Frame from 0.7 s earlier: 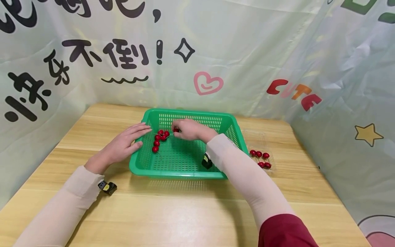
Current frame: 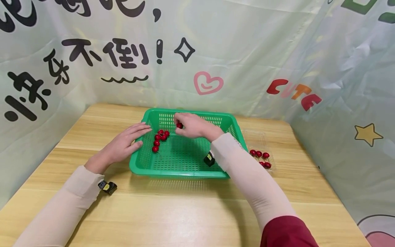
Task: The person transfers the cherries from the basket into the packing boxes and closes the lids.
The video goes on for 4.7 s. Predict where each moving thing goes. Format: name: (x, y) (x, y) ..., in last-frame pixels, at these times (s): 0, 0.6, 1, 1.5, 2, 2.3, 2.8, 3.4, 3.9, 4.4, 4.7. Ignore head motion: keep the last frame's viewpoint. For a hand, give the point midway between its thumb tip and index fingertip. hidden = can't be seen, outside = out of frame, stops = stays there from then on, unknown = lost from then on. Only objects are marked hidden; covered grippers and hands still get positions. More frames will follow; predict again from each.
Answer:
red cherry: (180, 125) (191, 124) (202, 123) (215, 120) (232, 117) (243, 121) (259, 128) (266, 137) (268, 146) (272, 153) (270, 155)
right hand: (180, 128) (194, 126) (205, 125) (218, 122) (235, 119) (244, 122) (260, 130) (267, 139) (269, 148) (271, 157) (270, 159)

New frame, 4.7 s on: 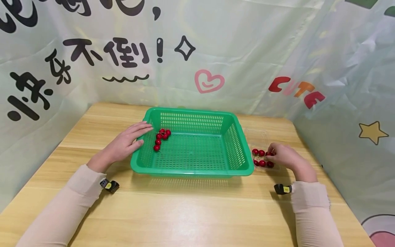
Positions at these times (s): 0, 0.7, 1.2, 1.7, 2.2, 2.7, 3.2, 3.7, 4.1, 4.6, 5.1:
right hand: (271, 157) (271, 154) (264, 143) (255, 130) (238, 119) (217, 113) (197, 109) (180, 109) (173, 108) (171, 113) (168, 123)

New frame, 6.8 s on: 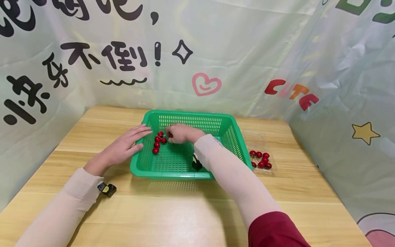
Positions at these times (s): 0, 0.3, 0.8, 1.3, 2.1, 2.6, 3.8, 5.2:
red cherry: (170, 135) (172, 132) (170, 125) (178, 126) (192, 122) (205, 116) (250, 122) (264, 150)
right hand: (171, 139) (173, 135) (172, 127) (179, 128) (195, 123) (207, 118) (250, 124) (264, 154)

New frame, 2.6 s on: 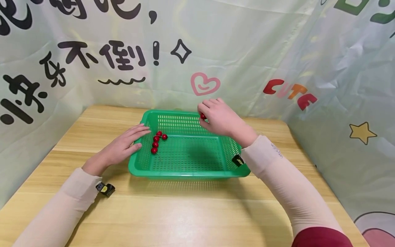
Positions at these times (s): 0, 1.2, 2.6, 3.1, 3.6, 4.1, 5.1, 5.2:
red cherry: (203, 116) (248, 122) (263, 150) (258, 156) (256, 158) (253, 161) stops
right hand: (206, 118) (248, 124) (262, 153) (258, 158) (257, 158) (257, 152) (241, 128) (237, 127)

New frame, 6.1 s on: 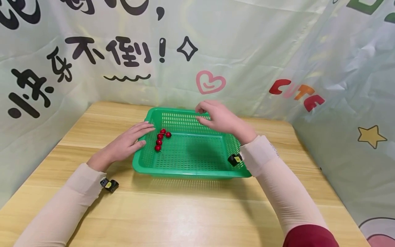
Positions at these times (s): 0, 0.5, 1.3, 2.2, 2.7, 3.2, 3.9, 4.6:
red cherry: (169, 135) (169, 135) (169, 135) (169, 135) (169, 133) (172, 131) (175, 131) (182, 132)
right hand: (199, 117) (183, 114) (170, 123) (169, 134) (168, 136) (169, 135) (174, 135) (183, 135)

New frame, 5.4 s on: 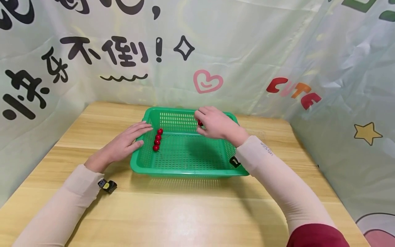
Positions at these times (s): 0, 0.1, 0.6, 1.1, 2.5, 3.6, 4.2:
red cherry: (201, 123) (203, 121) (221, 117) (239, 120) (269, 144) (266, 152) (263, 156)
right hand: (203, 124) (206, 123) (223, 119) (240, 121) (269, 146) (265, 154) (264, 147)

